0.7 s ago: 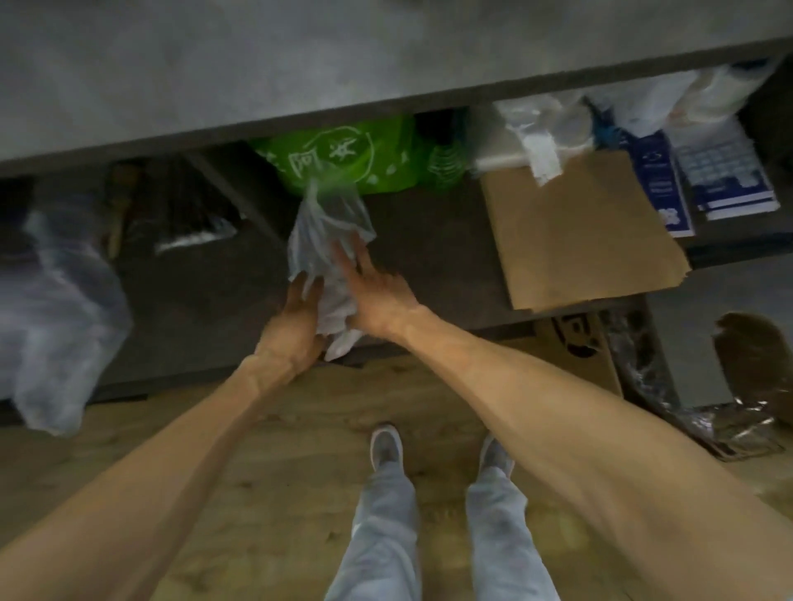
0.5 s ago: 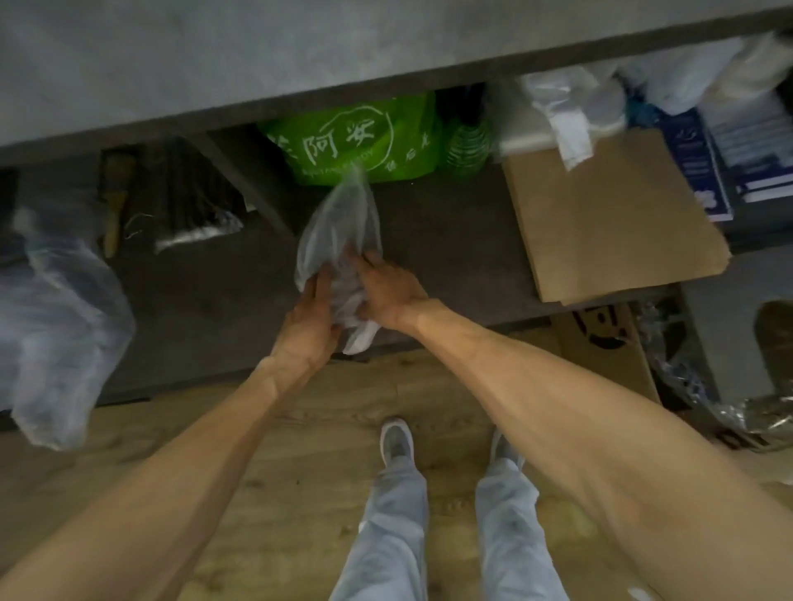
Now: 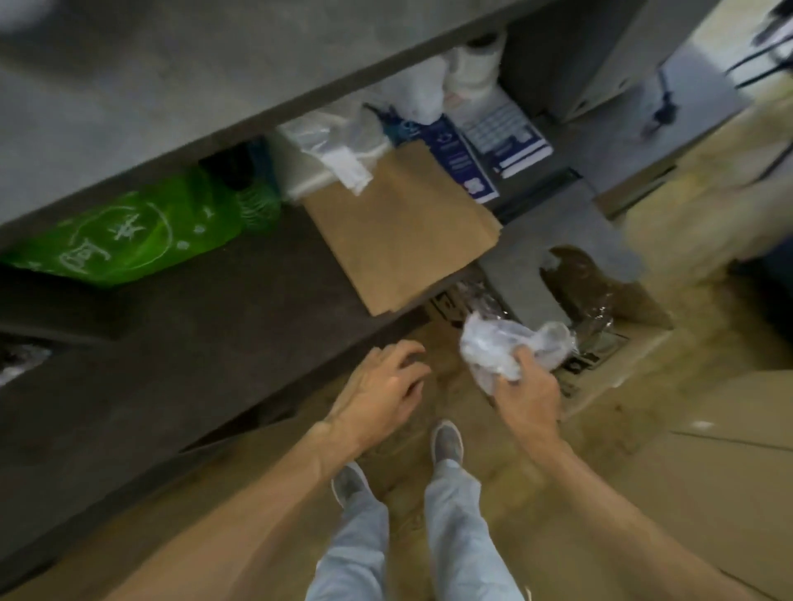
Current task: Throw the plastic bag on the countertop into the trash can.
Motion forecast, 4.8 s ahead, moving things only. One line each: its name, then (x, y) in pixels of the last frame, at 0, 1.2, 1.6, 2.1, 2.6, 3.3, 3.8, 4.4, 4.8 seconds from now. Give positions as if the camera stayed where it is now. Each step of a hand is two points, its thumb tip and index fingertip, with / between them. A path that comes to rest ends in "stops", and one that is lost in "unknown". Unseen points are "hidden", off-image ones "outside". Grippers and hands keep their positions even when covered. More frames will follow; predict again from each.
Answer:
small clear plastic bag: (508, 347) (540, 377) (540, 377) (540, 377) (540, 377) hidden hidden hidden hidden
translucent crumpled plastic bag: outside outside outside outside (217, 360) (623, 314) (603, 291) (466, 521) (466, 521)
left hand: (420, 387)/(428, 373) (215, 448)/(220, 416) outside outside (242, 421)/(260, 381) (600, 386)/(601, 356) (589, 360)/(607, 314) (48, 337)/(32, 291) unknown
right hand: (495, 372)/(504, 358) (221, 433)/(220, 421) outside outside (250, 420)/(257, 384) unknown

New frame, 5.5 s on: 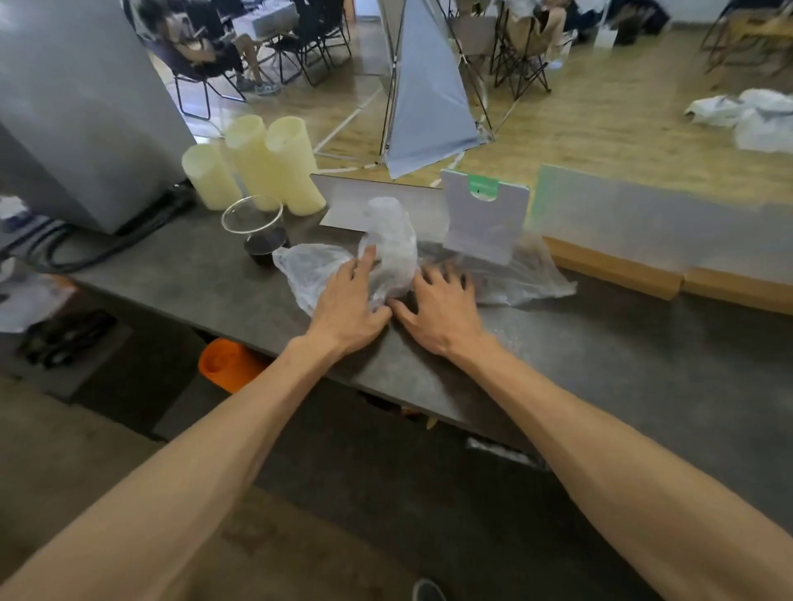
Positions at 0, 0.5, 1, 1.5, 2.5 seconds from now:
bunch of whitish plastic bags: (385, 258) (442, 310) outside hidden outside
left hand: (387, 305)/(371, 243) (447, 362)/(445, 342) outside unknown
right hand: (389, 301)/(408, 268) (441, 379)/(446, 364) outside unknown

